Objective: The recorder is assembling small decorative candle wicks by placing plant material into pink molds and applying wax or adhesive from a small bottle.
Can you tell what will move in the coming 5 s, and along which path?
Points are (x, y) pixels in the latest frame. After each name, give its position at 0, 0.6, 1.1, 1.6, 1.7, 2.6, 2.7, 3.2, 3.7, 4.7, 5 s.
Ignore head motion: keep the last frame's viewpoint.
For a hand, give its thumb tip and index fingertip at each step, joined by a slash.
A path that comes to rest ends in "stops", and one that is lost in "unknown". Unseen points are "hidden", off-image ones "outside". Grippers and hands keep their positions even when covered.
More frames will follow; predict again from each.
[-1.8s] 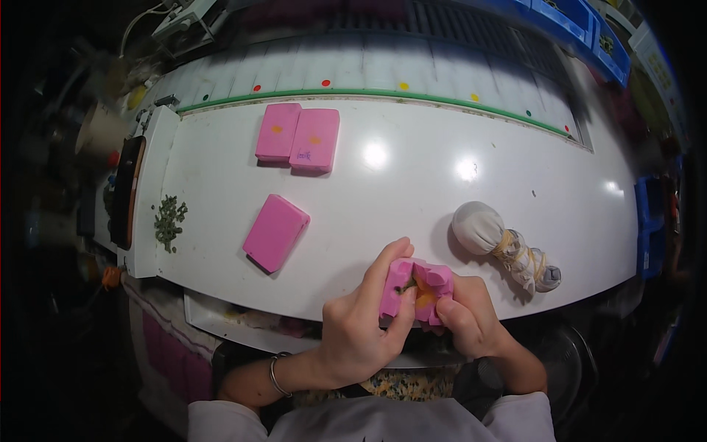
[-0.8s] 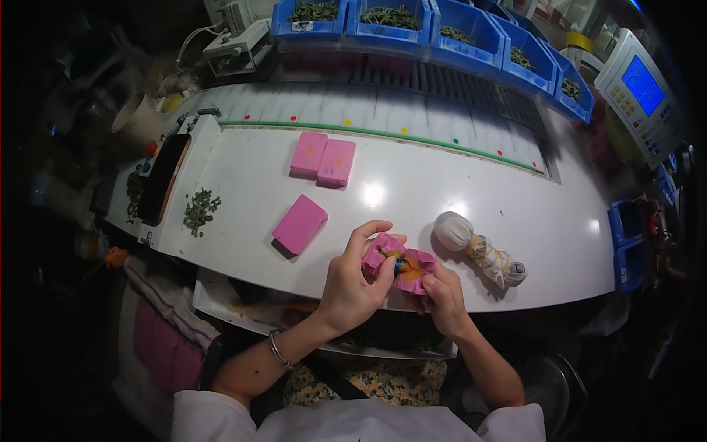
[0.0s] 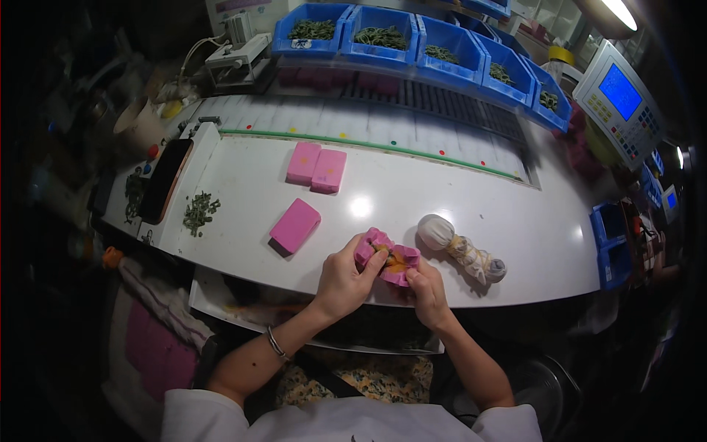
pink rubber mold with blue core: (389, 259) (389, 270) (363, 284) (383, 299) (381, 298) (380, 287) (381, 286) (384, 289) (382, 284) (381, 277) (378, 279)
green wax ring casting: (383, 251) (378, 245) (365, 264) (395, 299) (392, 302) (391, 288) (392, 287) (393, 290) (390, 285) (399, 283) (399, 285)
left hand: (384, 252)/(378, 243) (370, 251)/(385, 238) (338, 237)/(387, 258) (365, 280)/(382, 240) (354, 288)/(389, 245) (371, 275)/(391, 254) (370, 269)/(391, 251) (375, 273)/(394, 253) (370, 266)/(391, 248) (375, 270)/(384, 244) (374, 271)/(385, 246)
right hand: (410, 269)/(387, 261) (414, 300)/(388, 285) (425, 291)/(419, 298) (403, 255)/(371, 272) (404, 257)/(371, 269) (406, 287)/(403, 262) (407, 287)/(405, 262) (413, 275)/(403, 271) (412, 267)/(403, 267) (412, 276)/(405, 255) (412, 286)/(405, 265)

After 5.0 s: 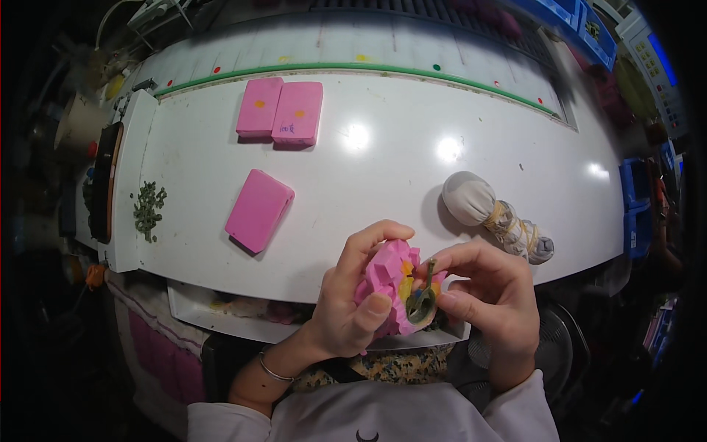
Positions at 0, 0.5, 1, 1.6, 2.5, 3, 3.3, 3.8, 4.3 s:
pink rubber mold with blue core: (390, 286) (386, 285) (390, 281) (392, 282) (407, 292) (381, 264) (361, 254) stops
green wax ring casting: (421, 302) (429, 301) (428, 300) (429, 301) (449, 291) (467, 281) (450, 289) (436, 311) (433, 309)
left hand: (385, 303)/(396, 229) (387, 305)/(389, 227) (412, 307)/(389, 229) (418, 305)/(395, 230) (440, 313)/(417, 230) (410, 277)/(388, 214) (386, 259)/(333, 192) (426, 324)/(429, 296) (427, 320)/(419, 284)
right hand: (440, 298)/(428, 264) (448, 297)/(449, 269) (430, 314)/(429, 274) (428, 301)/(429, 284) (445, 295)/(439, 276) (459, 282)/(462, 267) (444, 292)/(442, 261) (436, 318)/(443, 280) (456, 324)/(461, 308)

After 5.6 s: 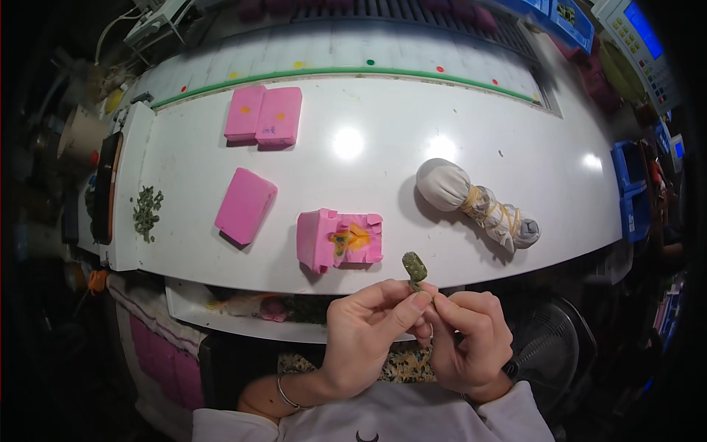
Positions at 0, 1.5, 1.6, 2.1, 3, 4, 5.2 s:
pink rubber mold with blue core: (339, 240) (339, 240) (339, 240) (339, 240) (341, 247) (354, 279) (309, 267)
green wax ring casting: (414, 269) (415, 305) (419, 307) (427, 302) hidden hidden hidden
white cloth powder pouch tied with rubber bands: (475, 201) (475, 201) (475, 201) (475, 201) (475, 201) (475, 201) (458, 193)
left hand: (414, 296)/(428, 291) (403, 290)/(412, 275) (398, 293)/(410, 269) (408, 297)/(419, 273) (343, 266)/(305, 203) (298, 220)/(381, 224) (257, 229)/(330, 224)
right hand: (429, 306)/(440, 297) (419, 309)/(419, 302) (424, 307)/(420, 295) (447, 303)/(441, 293) (564, 18)/(554, 14) (416, 252)/(402, 220) (472, 215)/(451, 159)

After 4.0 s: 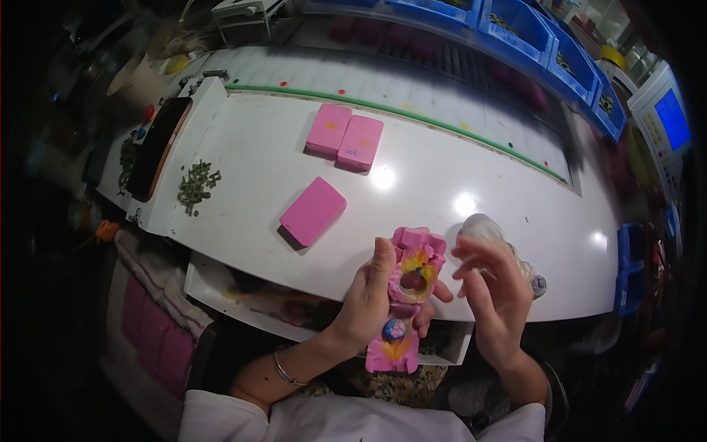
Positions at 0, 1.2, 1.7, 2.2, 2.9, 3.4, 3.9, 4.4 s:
pink rubber mold with blue core: (407, 296) (373, 278) (394, 221) (396, 228) (402, 222) (439, 281) (452, 286) (468, 293)
white cloth powder pouch tied with rubber bands: (492, 240) (495, 245) (424, 288) (445, 267) (476, 272) (501, 289) (526, 307) (515, 295)
left hand: (375, 236)/(433, 257) (338, 234)/(391, 247) (361, 222)/(392, 207) (368, 183)/(401, 190) (387, 184)/(405, 200) (436, 235)/(458, 229) (448, 256)/(462, 244) (476, 331)/(470, 239)
right hand: (462, 284)/(458, 256) (499, 266)/(496, 217) (436, 315)/(409, 262) (451, 295)/(434, 247) (475, 292)/(451, 251) (472, 260)/(472, 224) (452, 281)/(453, 251) (463, 282)/(467, 267)

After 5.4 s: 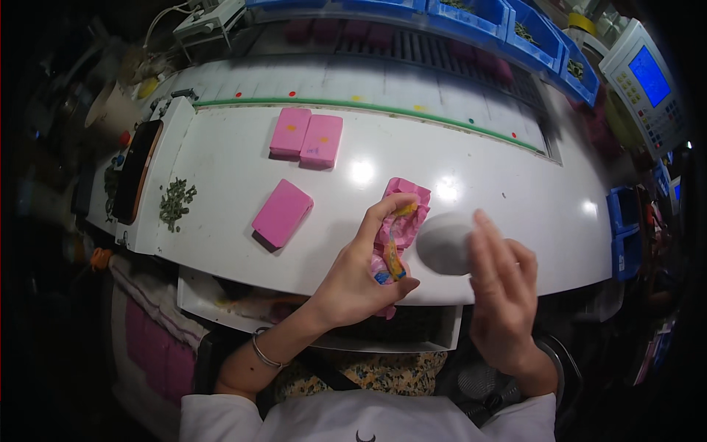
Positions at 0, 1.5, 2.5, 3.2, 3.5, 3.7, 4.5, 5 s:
pink rubber mold with blue core: (398, 232) (394, 222) (398, 198) (407, 190) (400, 196) (405, 192) (389, 194) (414, 248)
white cloth powder pouch tied with rubber bands: (462, 250) (456, 252) (430, 251) (446, 245) (442, 246) (435, 242) (426, 219) (448, 230)
left hand: (414, 285)/(409, 200) (393, 272)/(400, 192) (394, 269)/(414, 193) (398, 258)/(422, 188) (403, 257)/(414, 177) (408, 263)/(400, 175) (414, 260)/(392, 177) (428, 266)/(410, 204)
right hand: (470, 281)/(463, 232) (473, 275)/(454, 240) (454, 282)/(414, 248) (448, 282)/(419, 244) (448, 278)/(419, 241) (442, 276)/(424, 231) (441, 260)/(414, 201) (423, 278)/(455, 200)

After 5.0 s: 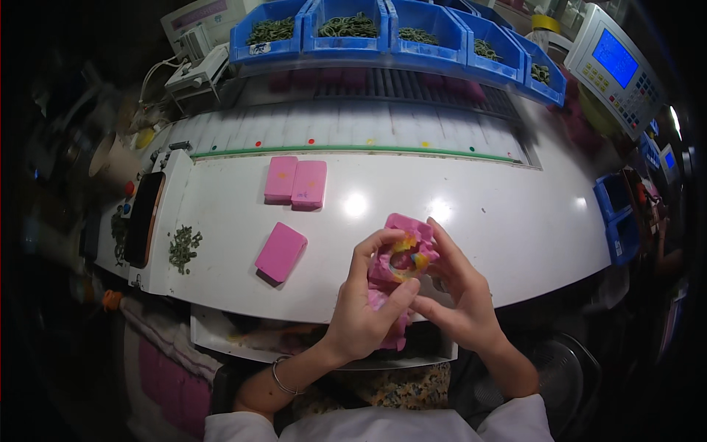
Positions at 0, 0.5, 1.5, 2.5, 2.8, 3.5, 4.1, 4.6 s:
pink rubber mold with blue core: (398, 271) (417, 283) (392, 295) (391, 285) (364, 284) (206, 182) (189, 105) (191, 102)
white cloth powder pouch tied with rubber bands: (427, 251) (446, 257) stops
pink rubber mold with blue writing: (309, 183) (309, 183) (309, 183) (309, 183) (309, 183) (309, 183) (309, 183) (333, 187)
left hand: (411, 285)/(390, 233) (400, 277)/(406, 242) (375, 283)/(398, 262) (396, 304)/(393, 270) (363, 278)/(382, 259) (265, 196)/(288, 214) (216, 112)/(201, 116) (338, 222)/(339, 183)
right hand: (410, 297)/(430, 225) (420, 270)/(417, 245) (410, 327)/(414, 305) (399, 304)/(407, 279) (386, 302)/(389, 270) (341, 249)/(345, 211) (347, 249)/(342, 238) (354, 246)/(363, 198)

